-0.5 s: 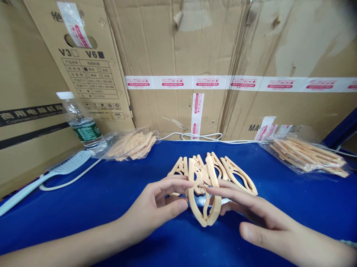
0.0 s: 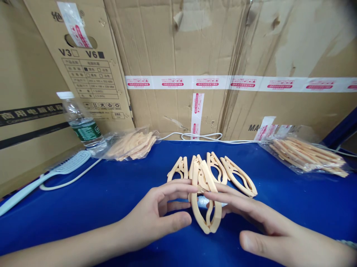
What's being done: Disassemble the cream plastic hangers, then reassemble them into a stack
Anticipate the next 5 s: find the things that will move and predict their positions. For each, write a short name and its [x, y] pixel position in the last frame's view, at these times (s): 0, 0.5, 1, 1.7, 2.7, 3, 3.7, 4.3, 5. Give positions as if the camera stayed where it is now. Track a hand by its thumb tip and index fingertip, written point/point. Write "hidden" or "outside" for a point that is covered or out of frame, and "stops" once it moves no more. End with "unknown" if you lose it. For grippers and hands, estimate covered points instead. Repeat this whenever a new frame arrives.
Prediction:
cream folding hanger: [206, 199] [213, 202] [254, 173] [251, 176] [253, 165] [257, 172] [246, 164] [223, 148] [221, 151]
cream folding hanger: [239, 176] [239, 176] [239, 176] [239, 176] [239, 176] [239, 176] [229, 168] [209, 148] [209, 152]
cream folding hanger: [217, 168] [217, 168] [217, 168] [217, 168] [217, 168] [217, 168] [217, 168] [196, 146] [195, 147]
cream folding hanger: [195, 167] [195, 167] [195, 167] [195, 167] [195, 167] [195, 167] [194, 168] [185, 148] [187, 150]
cream folding hanger: [178, 171] [178, 171] [178, 171] [178, 171] [178, 171] [178, 171] [174, 171] [172, 149] [172, 151]
left hand: [194, 216]/[201, 190] [194, 243]/[203, 196] [185, 213]/[197, 195] [186, 215]/[200, 191] [190, 222]/[199, 192] [190, 221]/[200, 193] [198, 221]/[202, 184] [188, 177]/[193, 159] [143, 146]/[143, 133]
right hand: [237, 239]/[210, 197] [237, 230]/[212, 194] [247, 164]/[245, 169] [245, 194]/[239, 172] [259, 184]/[246, 175] [264, 190]/[253, 177] [229, 210]/[214, 175] [203, 173]/[199, 152] [217, 185]/[207, 185]

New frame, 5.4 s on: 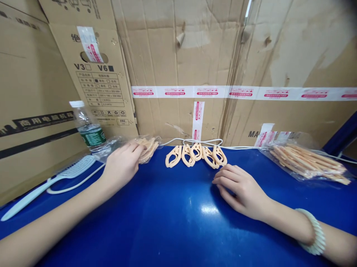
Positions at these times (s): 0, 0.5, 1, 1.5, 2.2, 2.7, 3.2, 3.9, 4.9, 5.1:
cream folding hanger: [220, 155] [220, 155] [220, 155] [220, 155] [220, 155] [231, 163] [230, 173] [224, 223] [218, 193] [216, 187]
clear plastic bag: [112, 148] [209, 199] [204, 198] [202, 203] [215, 201] [216, 201] [214, 201] [210, 197] [206, 209] [206, 210]
left hand: [136, 155]/[145, 152] [187, 230]/[196, 235] [193, 226]/[199, 227] [189, 211]/[198, 208] [186, 226]/[198, 229] [187, 223]/[203, 224] [185, 224]/[206, 201] [185, 224]/[206, 200] [188, 247]/[214, 219] [188, 247]/[213, 222]
right hand: [220, 186]/[214, 187] [230, 173]/[221, 169] [212, 221]/[199, 188] [211, 216]/[191, 197] [237, 162]/[224, 158] [244, 165]/[221, 156] unknown

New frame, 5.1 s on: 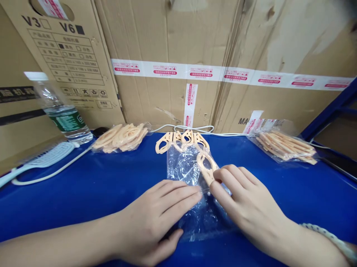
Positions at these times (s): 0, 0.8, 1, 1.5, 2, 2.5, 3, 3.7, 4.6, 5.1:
cream folding hanger: [208, 168] [205, 181] stops
cream folding hanger: [201, 142] [206, 145] [220, 148] [252, 182] [210, 232] [179, 171] [179, 165] stops
cream folding hanger: [187, 139] [187, 139] [187, 139] [187, 139] [187, 139] [187, 139] [187, 139] [187, 139] [223, 141] [213, 206]
clear plastic bag: [195, 191] [201, 197] [201, 198] [202, 198] [195, 193] [192, 188] [192, 187] [198, 194] [198, 193] [193, 195]
left hand: [177, 226]/[203, 201] [178, 232]/[200, 199] [178, 232]/[200, 200] [175, 223]/[200, 198] [174, 219]/[198, 194] [173, 218]/[196, 194] [173, 217]/[194, 193] [171, 213]/[195, 190] stops
right hand: [215, 188]/[214, 193] [217, 145]/[201, 140] [230, 150]/[219, 146] [277, 185]/[266, 181] outside [186, 226]/[178, 199] [172, 256]/[175, 201] [200, 138]/[183, 133] [241, 141]/[235, 140] [221, 249]/[217, 253]

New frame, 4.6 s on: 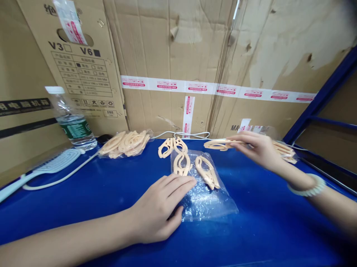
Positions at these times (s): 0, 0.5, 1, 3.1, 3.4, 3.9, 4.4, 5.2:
cream folding hanger: [219, 144] [214, 191] [202, 168] [204, 170] stops
cream folding hanger: [180, 145] [180, 145] [180, 145] [209, 212] [184, 171] [179, 167] stops
cream folding hanger: [166, 148] [166, 148] [166, 148] [166, 148] [166, 148] [166, 148] [164, 148] [222, 204]
clear plastic bag: [201, 187] [197, 189] [199, 190] [204, 188] [198, 184] [205, 194] [205, 194] [198, 189]
left hand: [179, 204]/[198, 184] [178, 205]/[199, 184] [179, 207]/[200, 189] [181, 202]/[197, 182] [181, 204]/[198, 185] [182, 205]/[200, 190] [183, 208]/[200, 192] [180, 202]/[198, 184]
right hand: [233, 144]/[228, 143] [222, 219]/[219, 228] [208, 180]/[212, 185] [222, 238]/[221, 252] [194, 204]/[191, 201] [184, 144]/[173, 141] [173, 145]/[168, 144] [278, 238]/[243, 217]

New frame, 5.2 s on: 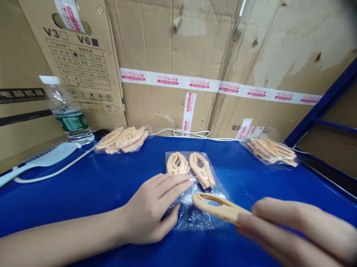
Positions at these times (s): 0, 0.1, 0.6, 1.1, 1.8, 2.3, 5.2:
cream folding hanger: [177, 165] [177, 165] [177, 165] [179, 171] [178, 203] [176, 202] hidden
cream folding hanger: [220, 208] [213, 201] [199, 168] [203, 170] [210, 204] [209, 203] hidden
clear plastic bag: [195, 190] [195, 189] [197, 190] [195, 182] [193, 200] [192, 199] [250, 138]
left hand: [176, 202]/[195, 184] [175, 201]/[193, 182] [168, 202]/[189, 198] [176, 205]/[177, 213] [163, 224]/[169, 231] [170, 251]/[171, 235] [116, 138]/[110, 132]
right hand: [280, 248]/[242, 223] [251, 241]/[216, 233] [240, 188]/[221, 183] [233, 195]/[229, 198] [233, 204]/[234, 193] [233, 230]/[226, 219] unknown

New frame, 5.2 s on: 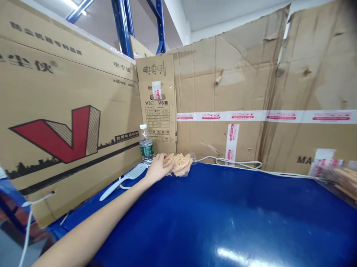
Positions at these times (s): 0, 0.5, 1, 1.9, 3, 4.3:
clear bag of cream hangers: [178, 164] [178, 162] [178, 161] [179, 158] [248, 184] [253, 201]
left hand: [174, 162]/[170, 156] [177, 166]/[170, 156] [176, 168]/[170, 156] [180, 167]/[175, 153] [213, 192]/[233, 189] [224, 179]/[220, 186]

